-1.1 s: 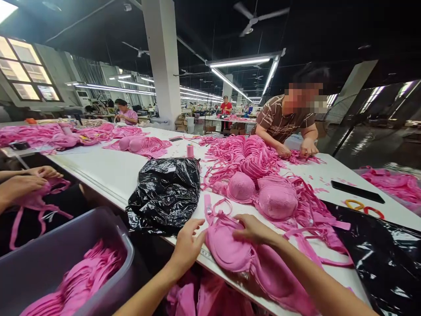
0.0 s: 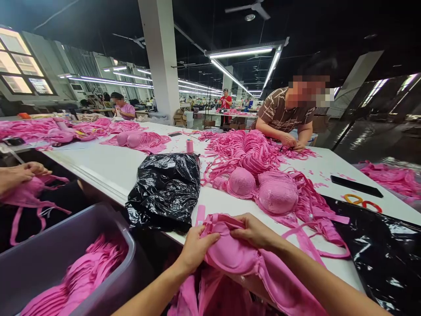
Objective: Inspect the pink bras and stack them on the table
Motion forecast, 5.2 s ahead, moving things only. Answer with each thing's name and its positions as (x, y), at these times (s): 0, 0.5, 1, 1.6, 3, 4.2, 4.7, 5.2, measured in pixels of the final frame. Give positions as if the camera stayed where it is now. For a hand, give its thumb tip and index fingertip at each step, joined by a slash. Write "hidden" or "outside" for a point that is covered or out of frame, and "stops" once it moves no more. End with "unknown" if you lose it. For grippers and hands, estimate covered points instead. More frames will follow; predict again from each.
pink lace bra: (257, 262) (262, 264) (260, 249) (249, 252) (250, 237) (234, 236) (240, 237) (240, 237)
right hand: (230, 234)/(233, 237) (240, 238)/(242, 237) (238, 238)/(236, 242) (242, 236)/(238, 217) (274, 232)/(273, 230) (274, 259)/(265, 263) (266, 242)/(264, 240) (268, 251)/(258, 228)

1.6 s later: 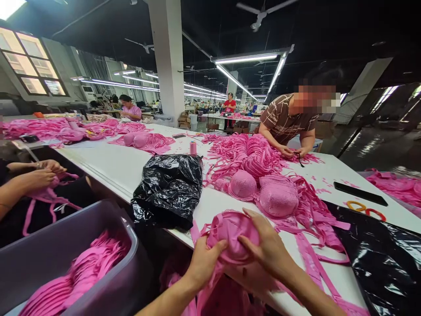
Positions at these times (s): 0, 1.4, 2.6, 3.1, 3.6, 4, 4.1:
pink lace bra: (247, 250) (245, 236) (231, 235) (237, 235) (237, 235) (235, 234) (234, 238)
left hand: (229, 240)/(227, 233) (258, 261)/(253, 258) (254, 248)/(247, 255) (265, 264)/(257, 261) (247, 239)/(243, 240) (237, 228)/(239, 229) (233, 221)/(236, 225)
right hand: (241, 235)/(237, 217) (272, 233)/(271, 232) (271, 258)/(262, 261) (263, 242)/(262, 240) (264, 249)/(256, 228) (258, 243)/(248, 227) (258, 240)/(246, 228)

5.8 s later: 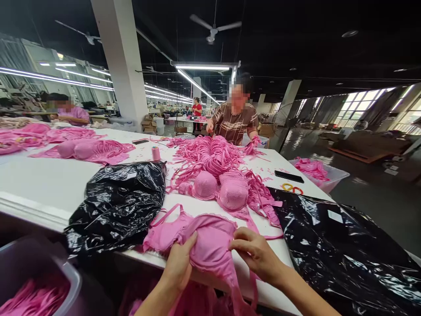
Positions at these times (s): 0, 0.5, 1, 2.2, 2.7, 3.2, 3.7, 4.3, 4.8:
pink lace bra: (196, 239) (203, 246) (212, 230) (202, 223) stops
left hand: (198, 231)/(199, 228) (207, 255)/(209, 273) (190, 236)/(195, 214) outside outside/(169, 298) outside outside outside/(160, 311) (157, 315)/outside
right hand: (236, 247)/(226, 251) (224, 231)/(222, 232) (234, 201)/(228, 202) outside outside unknown

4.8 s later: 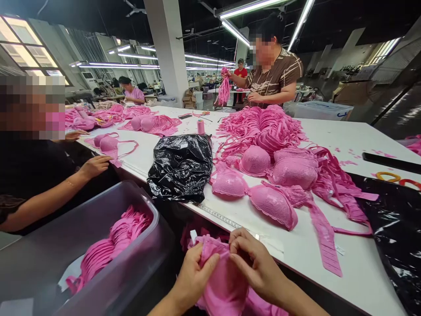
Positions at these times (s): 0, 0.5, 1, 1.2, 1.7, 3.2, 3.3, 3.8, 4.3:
pink lace bra: (222, 283) (225, 286) (227, 291) (228, 291) (227, 296) (233, 291) (233, 291) (231, 282) (235, 282)
left hand: (217, 251)/(217, 262) (223, 256)/(224, 270) (227, 251)/(230, 266) (228, 253)/(229, 269) (229, 261)/(230, 265) (209, 244)/(207, 245) (207, 243)/(206, 241) (215, 263)/(216, 263) (215, 264)/(215, 269)
right hand: (234, 253)/(238, 263) (237, 255)/(234, 264) (234, 255)/(238, 272) (231, 256)/(237, 273) (235, 262)/(231, 269) (228, 276)/(227, 246) (223, 283)/(225, 273) (231, 261)/(226, 271) (231, 255)/(225, 257)

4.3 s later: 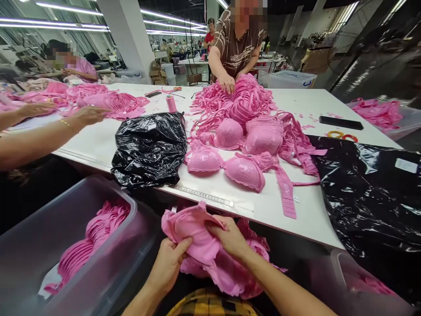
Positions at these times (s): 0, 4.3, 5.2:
pink lace bra: (210, 248) (200, 231) (197, 233)
left hand: (191, 239)/(192, 242) (195, 230)/(197, 225) (189, 223)/(192, 211)
right hand: (206, 227)/(201, 230) (216, 237)/(214, 235) (224, 240)/(217, 236)

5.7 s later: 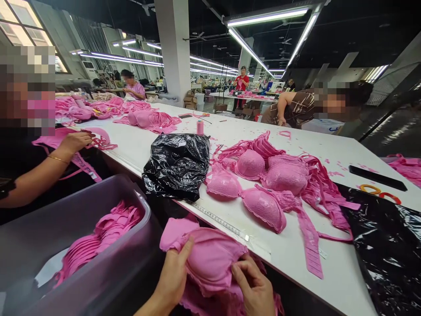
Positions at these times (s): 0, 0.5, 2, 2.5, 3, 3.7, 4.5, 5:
pink lace bra: (204, 255) (204, 254) (262, 280) (268, 270) (273, 253) (239, 191) (244, 196) (244, 196)
left hand: (195, 237)/(199, 227) (198, 252)/(195, 232) outside/(236, 288) (189, 280)/(214, 276) (216, 248)/(221, 229) (212, 181)/(215, 177) (201, 275)/(208, 273) (203, 278)/(199, 290)
right hand: (232, 265)/(232, 276) (231, 263)/(231, 274) (306, 274)/(292, 261) unknown

